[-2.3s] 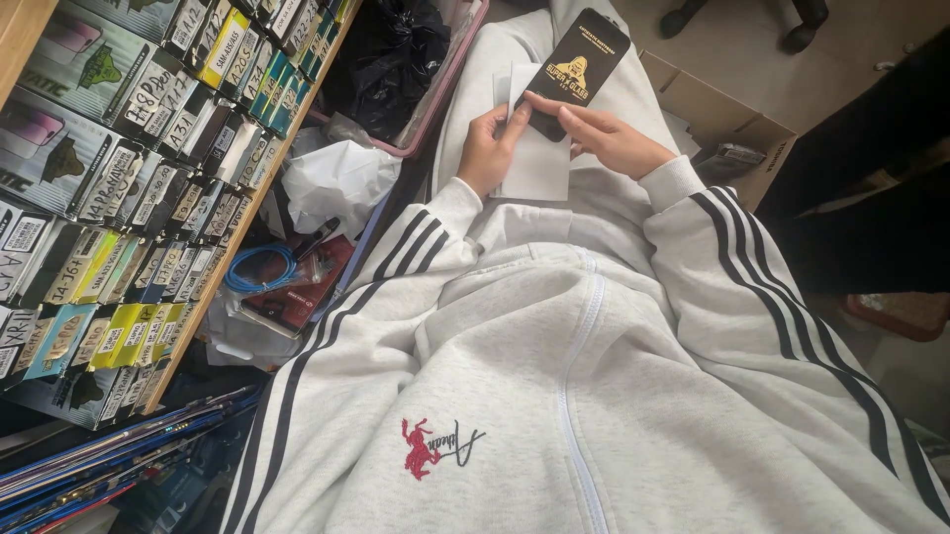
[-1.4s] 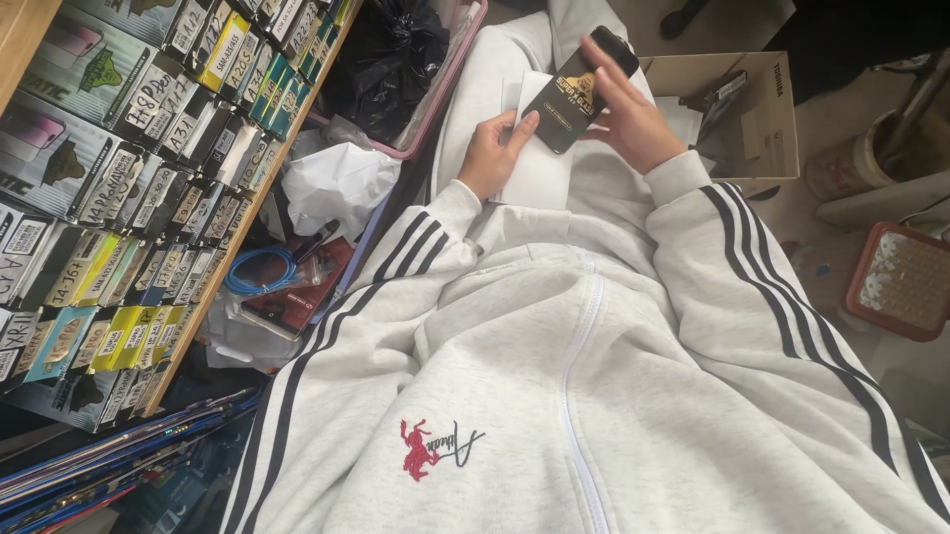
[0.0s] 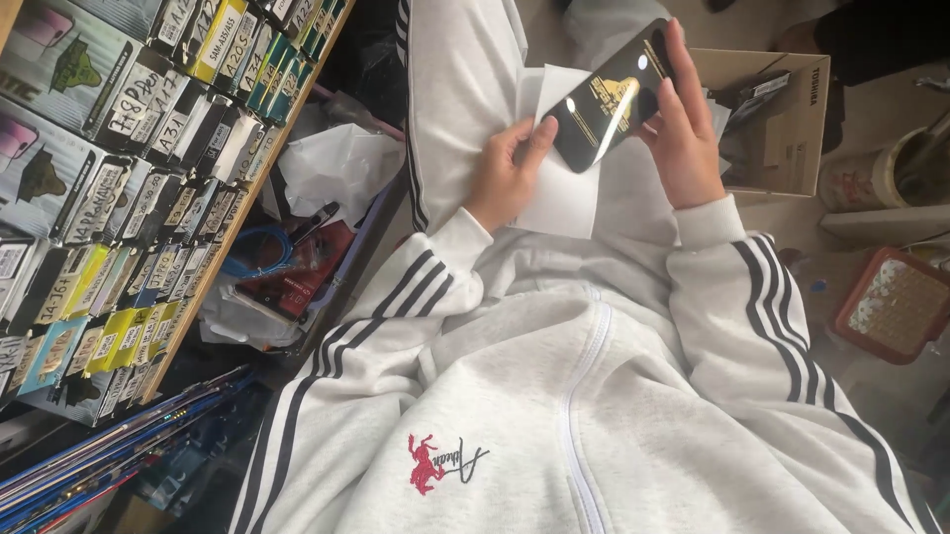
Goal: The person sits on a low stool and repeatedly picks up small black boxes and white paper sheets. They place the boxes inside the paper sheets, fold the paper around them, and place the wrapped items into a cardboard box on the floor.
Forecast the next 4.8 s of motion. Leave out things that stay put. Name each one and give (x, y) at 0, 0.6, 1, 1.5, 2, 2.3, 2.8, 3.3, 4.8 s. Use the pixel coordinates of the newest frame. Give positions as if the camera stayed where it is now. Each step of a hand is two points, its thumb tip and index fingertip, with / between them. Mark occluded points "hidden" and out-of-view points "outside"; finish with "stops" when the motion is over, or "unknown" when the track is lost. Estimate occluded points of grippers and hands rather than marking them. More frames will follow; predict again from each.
black screen protector with gold gorilla logo: (612, 96) outside outside (527, 21) outside outside outside outside outside
white paper sleeve: (564, 171) (518, 21) (518, 38) (492, 99) outside outside outside outside outside
stack of white paper sleeves: (528, 101) outside outside outside outside outside outside outside outside
open cardboard box: (754, 122) (744, 102) (728, 150) (673, 76) (660, 2) stops
left hand: (549, 124)/(560, 152) outside/(488, 29) (481, 2)/(498, 48) (457, 71)/(462, 121) outside outside outside outside outside
right hand: (661, 79)/(670, 23) (722, 172)/(738, 135) (679, 259)/(673, 234) (647, 157)/(640, 144) outside outside outside outside outside

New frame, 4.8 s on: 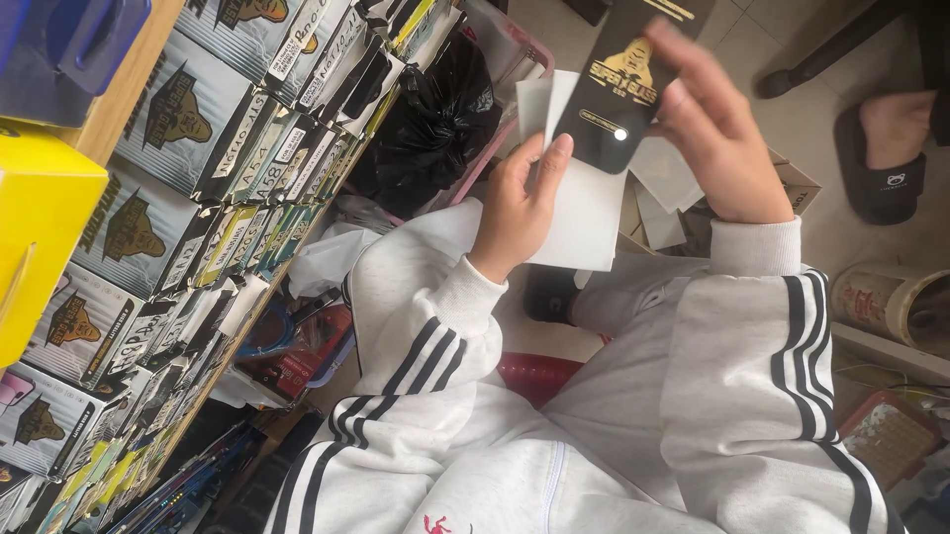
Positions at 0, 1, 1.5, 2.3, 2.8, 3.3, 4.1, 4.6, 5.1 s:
black screen protector with gold gorilla logo: (631, 67) (646, 84) (625, 67) (638, 97) (622, 97) (598, 77) (605, 85) (585, 102) (562, 121)
white paper sleeve: (583, 190) (584, 198) (579, 189) (581, 204) (578, 203) (565, 190) (574, 196) (547, 230) (514, 271)
stack of white paper sleeves: (533, 113) (548, 116) (529, 111) (544, 119) (536, 120) (511, 114) (515, 117) (495, 133) (475, 150)
left hand: (562, 143)/(550, 183) (575, 152)/(547, 191) (560, 142)/(544, 183) (571, 155)/(546, 191) (563, 154)/(541, 192) (543, 143)/(541, 179) (556, 158)/(571, 150) outside outside/(97, 519)
right hand: (669, 89)/(654, 32) (693, 64)/outside (632, 132)/(605, 83) (680, 70)/outside (649, 95)/(645, 35) (609, 158)/(574, 138) (635, 128)/(610, 97) unknown

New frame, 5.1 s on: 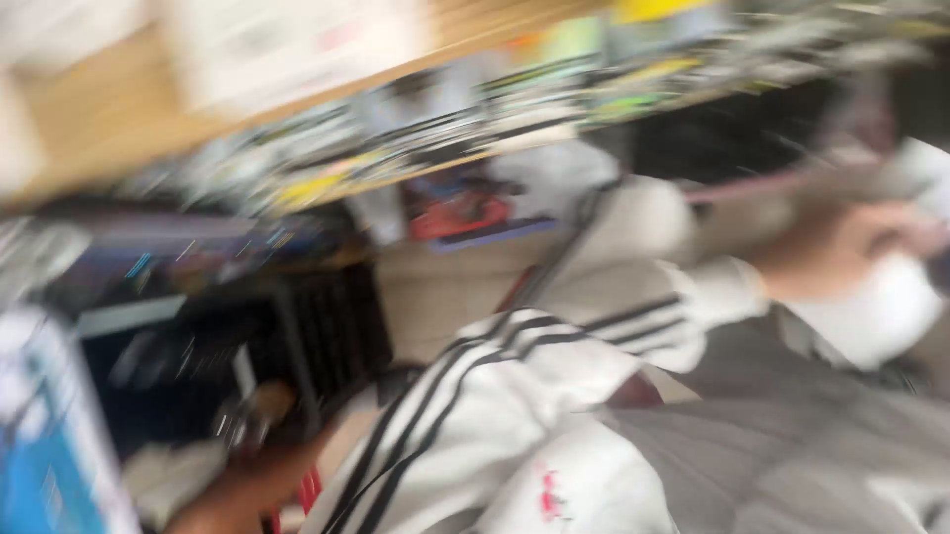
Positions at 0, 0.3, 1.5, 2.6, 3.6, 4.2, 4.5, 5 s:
white paper sleeve: (876, 304) (858, 283) (904, 295) (898, 294) (886, 277) (891, 286) stops
stack of white paper sleeves: (897, 189) (888, 189) (939, 209) (940, 210) (906, 179) (920, 197) (933, 211) (930, 208)
left hand: (270, 223)/(313, 218) (892, 239)/(859, 249) (941, 250)/(877, 267) (939, 256)/(864, 266) (918, 222)/(874, 246) (927, 241)/(880, 262) (933, 254)/(858, 263) (931, 248)/(863, 261)
right hand: (820, 231)/(793, 178) outside outside outside (923, 290)/(884, 255) (944, 278)/outside outside outside

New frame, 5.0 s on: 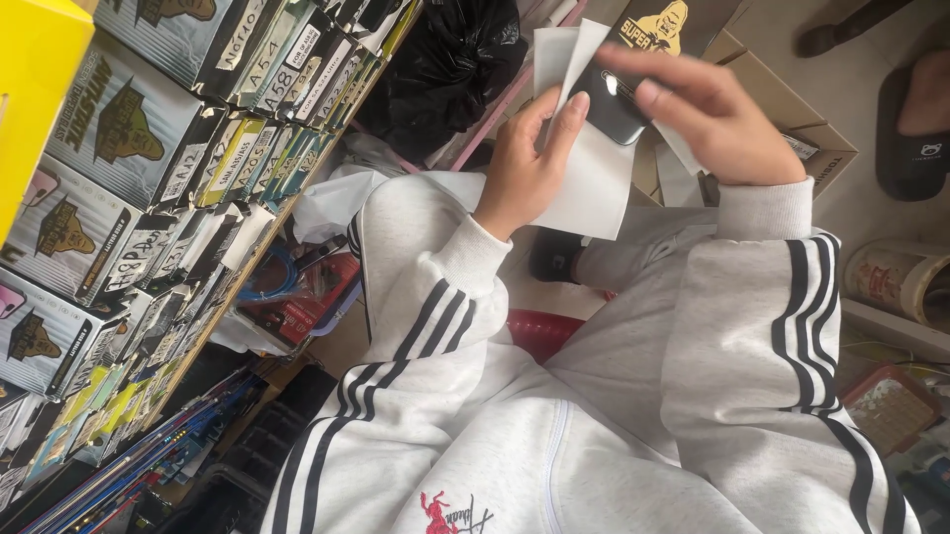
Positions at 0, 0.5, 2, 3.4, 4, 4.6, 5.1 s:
black screen protector with gold gorilla logo: (650, 42) (624, 32) (658, 58) (633, 68) (675, 30) (662, 38) (669, 70)
white paper sleeve: (591, 156) (581, 147) hidden (598, 175) (603, 183) (596, 183) (586, 195)
stack of white paper sleeves: (554, 62) (528, 55) hidden (560, 67) (574, 78) (570, 74) (582, 82)
left hand: (579, 100)/(553, 143) (562, 88)/(567, 121) (589, 106)/(563, 147) (581, 96)/(559, 140) (603, 117)/(558, 152) (597, 111)/(546, 145) (603, 123)/(553, 149)
right hand: (641, 86)/(609, 49) (638, 102)/(613, 47) (692, 36)/outside (661, 51)/(641, 36) (724, 6)/(718, 1) (693, 26)/(689, 34) (723, 9)/outside

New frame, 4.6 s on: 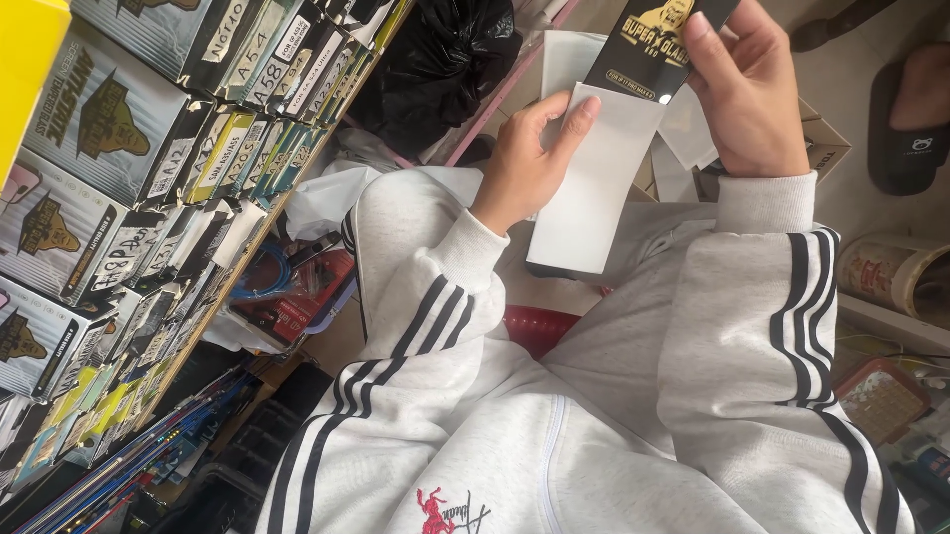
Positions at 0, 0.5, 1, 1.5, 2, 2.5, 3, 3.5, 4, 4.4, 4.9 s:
black screen protector with gold gorilla logo: (658, 30) (665, 62) (641, 82) (624, 89) hidden hidden hidden hidden hidden hidden hidden
white paper sleeve: (592, 178) (582, 190) (579, 190) (576, 187) (570, 189) (677, 175) (733, 168) (696, 118) (779, 143) stops
stack of white paper sleeves: (566, 67) (577, 75) (573, 75) (569, 71) (582, 77) (570, 134) (590, 121) (584, 119) (571, 129) (575, 143) (590, 144)
left hand: (593, 104)/(542, 139) (599, 116)/(548, 144) (595, 114)/(548, 144) (590, 108)/(548, 144) (588, 107)/(553, 145) (575, 88)/(590, 93) (595, 93)/(613, 115) (593, 94)/(612, 108) (584, 109)/(577, 59) (589, 123)/(587, 68) (611, 119)/(603, 54)
right hand: (689, 18)/(686, 26) (719, 1)/outside (700, 15)/(700, 28) (654, 43)/(627, 44) (614, 118)/(600, 114) unknown

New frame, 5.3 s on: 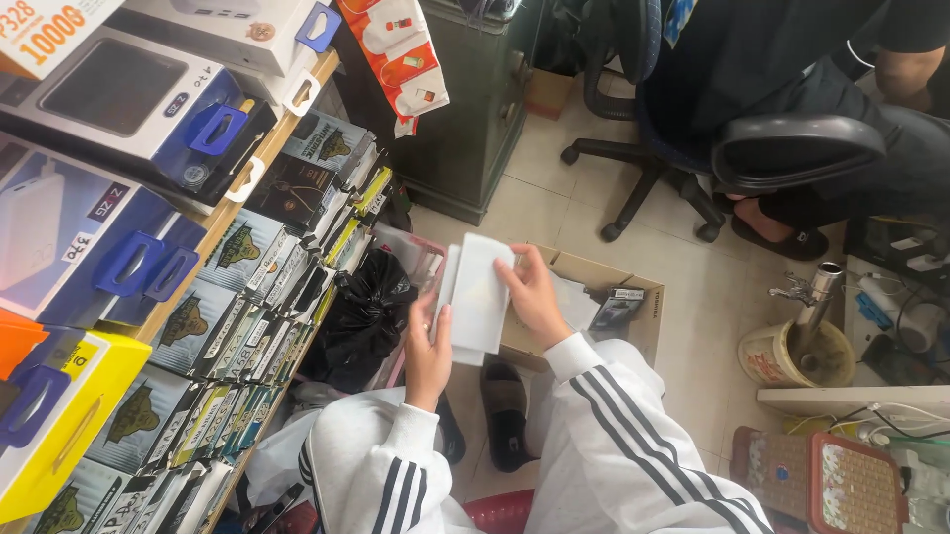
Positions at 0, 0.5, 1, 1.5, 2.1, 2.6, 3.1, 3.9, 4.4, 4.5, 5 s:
stack of white paper sleeves: (477, 297) (501, 290) (497, 297) (495, 299) (496, 299) (494, 299) (465, 317) (427, 295) (446, 295) stops
left hand: (446, 304)/(438, 290) (451, 307)/(445, 315) (474, 331)/(443, 373) (443, 309)/(431, 336) (417, 318)/(409, 323) (456, 306)/(394, 276) (452, 311)/(456, 309) (436, 308)/(440, 308) (461, 315)/(445, 338) stops
right hand: (497, 264)/(502, 252) (511, 254)/(513, 250) (502, 259)/(506, 253) (500, 259)/(504, 254) (498, 261)/(503, 253) (499, 262)/(502, 255) (458, 292)/(462, 278) (473, 273)/(475, 262) (490, 261)/(500, 282) (505, 250)/(510, 273) (504, 249)/(506, 264)

